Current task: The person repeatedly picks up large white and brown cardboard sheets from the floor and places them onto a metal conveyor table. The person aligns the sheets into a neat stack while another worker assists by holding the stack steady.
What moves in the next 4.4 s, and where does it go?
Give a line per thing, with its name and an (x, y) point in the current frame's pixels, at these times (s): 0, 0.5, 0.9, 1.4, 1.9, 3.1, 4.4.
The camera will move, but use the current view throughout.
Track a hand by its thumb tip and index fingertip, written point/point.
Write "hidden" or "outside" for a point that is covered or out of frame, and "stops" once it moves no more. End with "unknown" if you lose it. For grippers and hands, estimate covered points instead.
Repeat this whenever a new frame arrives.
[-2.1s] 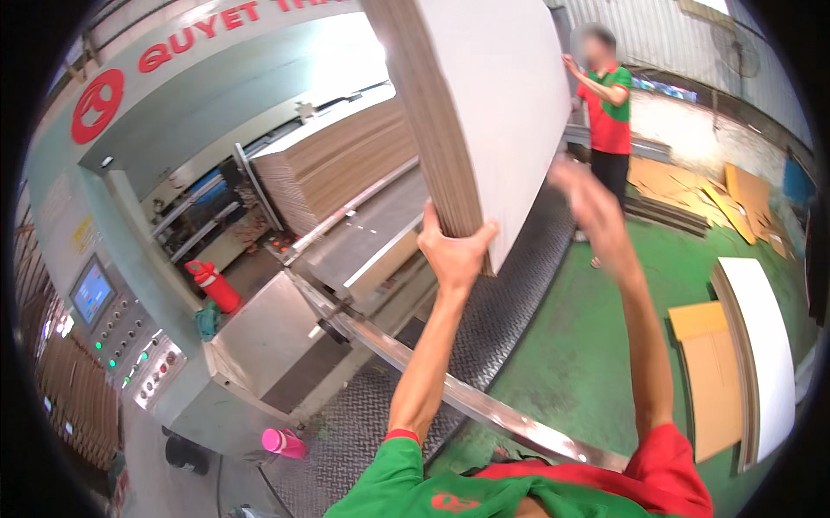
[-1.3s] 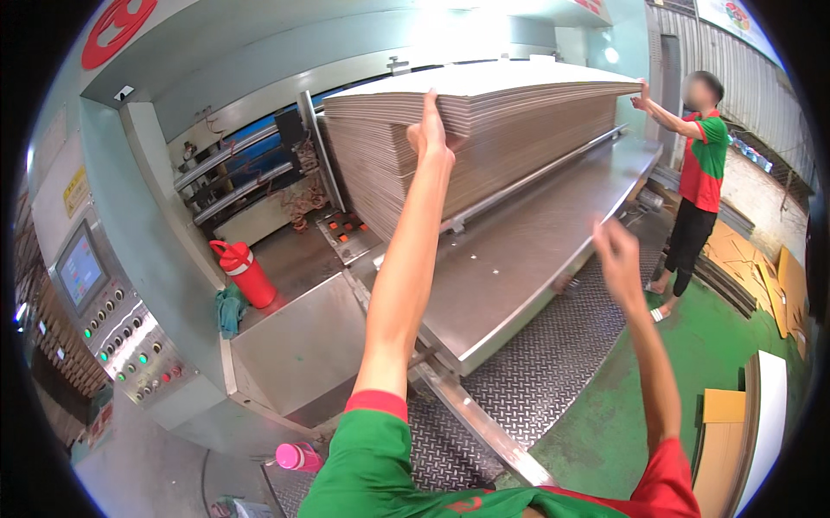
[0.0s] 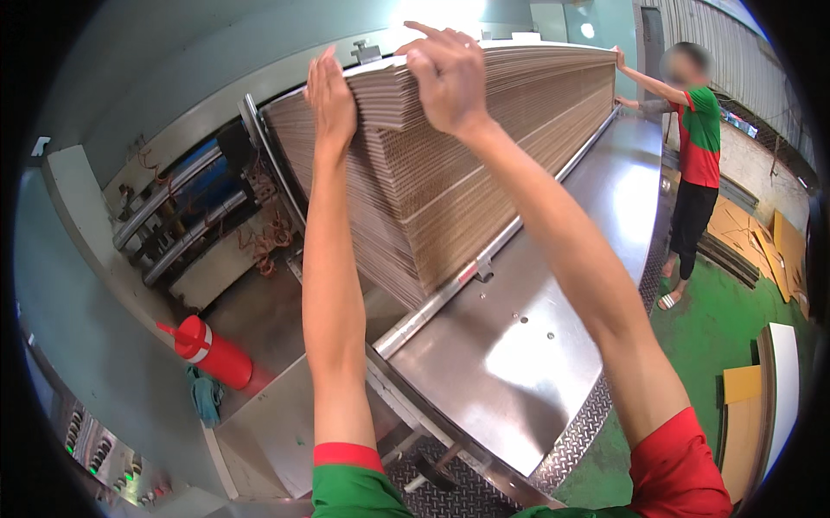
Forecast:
white-faced cardboard sheet bundle: (434, 71) (428, 57) (450, 60) (450, 60) hidden hidden hidden
left hand: (325, 58)/(336, 45) (331, 57)/(308, 45) (478, 484)/(457, 437) unknown
right hand: (407, 54)/(402, 56) (371, 56)/(388, 19) (503, 497)/(502, 453) unknown

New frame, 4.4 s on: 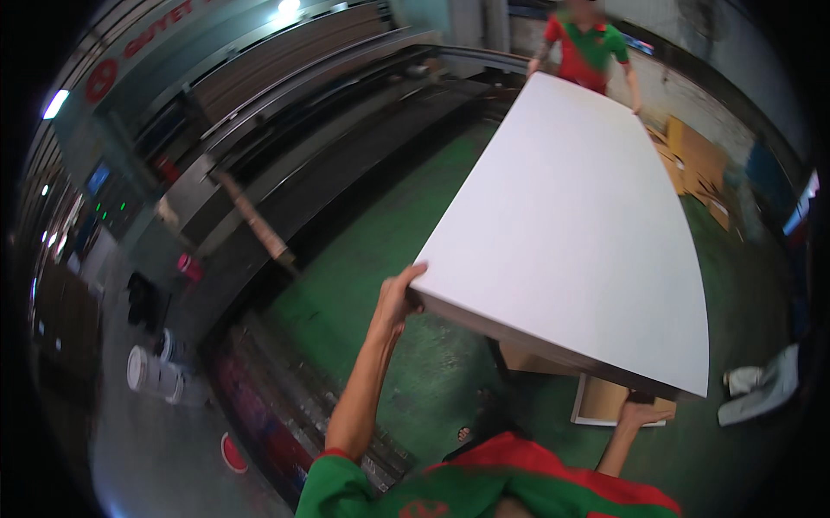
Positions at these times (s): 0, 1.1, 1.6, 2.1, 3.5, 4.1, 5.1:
white-faced cardboard sheet bundle: (577, 227) (210, 113) (214, 75) (207, 73) hidden hidden hidden
left hand: (421, 265)/(428, 279) (189, 111)/(196, 117) (183, 80)/(188, 81) (223, 119)/(221, 115) (176, 138)/(176, 134) (229, 261)/(228, 262) (480, 354)/(474, 359)
right hand: (686, 401)/(664, 375) (250, 144)/(278, 114) (238, 65)/(239, 60) (218, 61)/(220, 60) (199, 98)/(203, 91) (292, 245)/(306, 253) (489, 437)/(478, 449)

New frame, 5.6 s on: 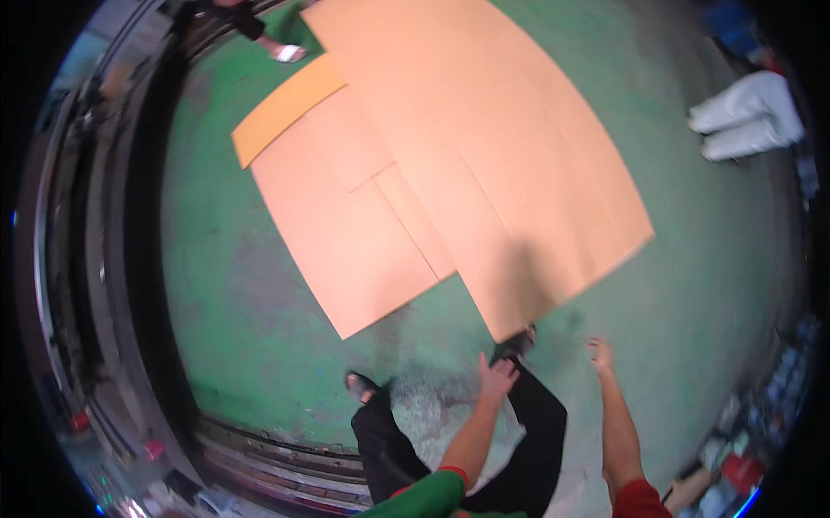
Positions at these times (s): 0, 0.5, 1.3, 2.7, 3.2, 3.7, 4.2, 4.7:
brown and white cardboard sheet bundle: (486, 149) (495, 164) (315, 131) hidden hidden hidden hidden hidden
left hand: (480, 351)/(504, 361) (482, 340)/(501, 325) (308, 465)/(327, 434) unknown
right hand: (600, 330)/(591, 339) (619, 259)/(607, 276) (619, 380)/(591, 349) unknown

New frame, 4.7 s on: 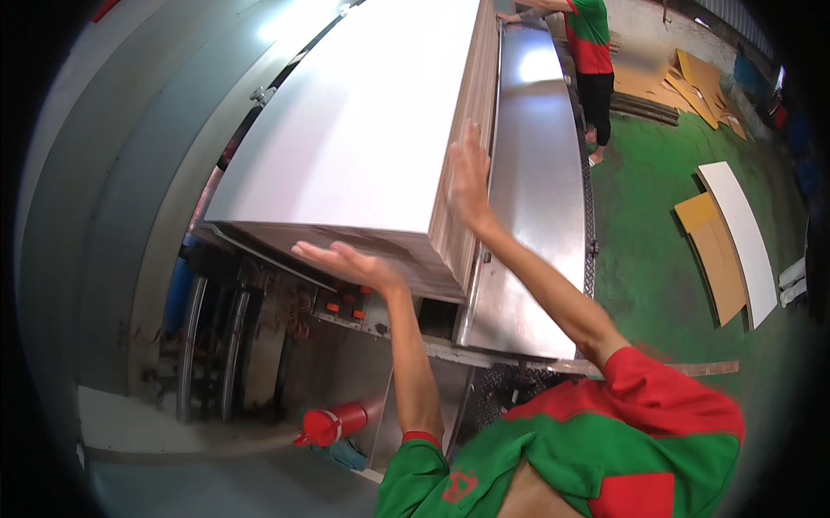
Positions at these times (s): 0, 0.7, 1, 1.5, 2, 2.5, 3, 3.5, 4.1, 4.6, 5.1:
brown and white cardboard sheet bundle: (363, 117) (482, 75) (482, 75) hidden hidden hidden hidden hidden hidden hidden hidden
white-faced cardboard sheet bundle: (743, 237) (743, 237) (743, 237) (743, 237) (743, 237) (743, 237) (743, 237) (742, 273) (757, 253) (767, 235) (755, 244)
left hand: (338, 229)/(305, 229) (470, 327)/(437, 317) (636, 437)/(634, 428) (740, 361)/(739, 359) (754, 407)/(753, 403) (774, 338)/(770, 337) (757, 319)/(753, 325) (742, 324)/(739, 326) (764, 315)/(758, 318) (788, 316)/(782, 314) (796, 324)/(788, 318)
right hand: (436, 149)/(458, 122) (557, 382)/(545, 374) (672, 441)/(654, 447) (684, 486)/(680, 480) (698, 439)/(691, 442) unknown

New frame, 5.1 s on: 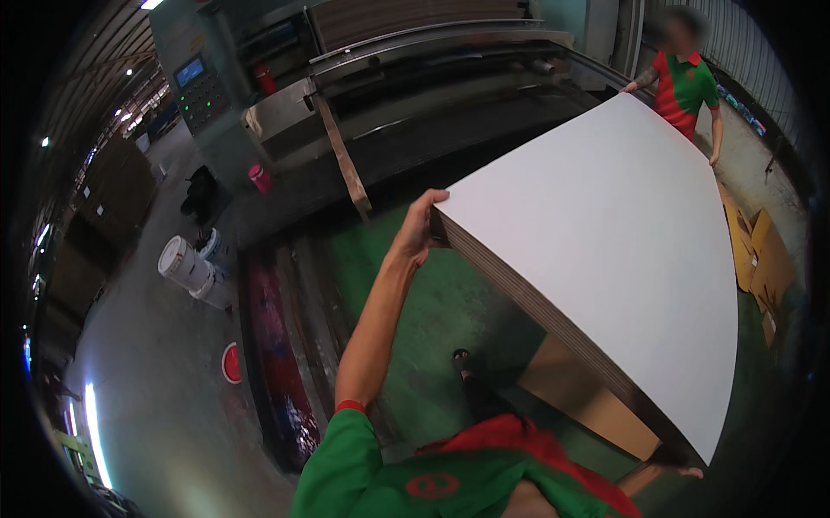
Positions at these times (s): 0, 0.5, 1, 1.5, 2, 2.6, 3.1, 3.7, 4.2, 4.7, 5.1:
white-faced cardboard sheet bundle: (610, 253) (530, 131) (449, 35) outside outside outside outside outside outside stops
left hand: (441, 192)/(460, 205) (334, 72)/(351, 81) (289, 18)/(300, 22) (284, 11)/(291, 13) (276, 42)/(281, 45) (293, 7)/(295, 5) outside (305, 1)/outside outside (320, 17)/(317, 15) (327, 71)/(331, 70)
right hand: (709, 460)/(711, 439) (606, 209)/(626, 186) (419, 64)/(432, 37) outside outside outside outside outside outside (325, 12)/(337, 5) (340, 75)/(351, 69)

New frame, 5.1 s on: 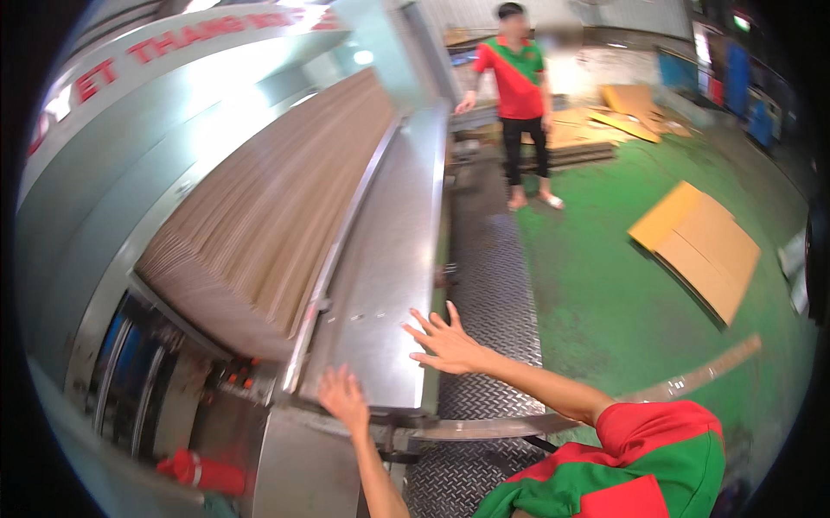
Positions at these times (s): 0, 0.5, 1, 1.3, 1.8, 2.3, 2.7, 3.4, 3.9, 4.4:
left hand: (346, 374)/(338, 366) (328, 394)/(310, 392) (578, 438)/(569, 428) (657, 412)/(652, 404) (676, 364)/(646, 382) (660, 365)/(637, 371) (651, 363)/(633, 370) stops
right hand: (417, 357)/(413, 326) (587, 390)/(599, 399) (630, 373)/(636, 380) (700, 351)/(702, 353) (698, 356)/(700, 362) stops

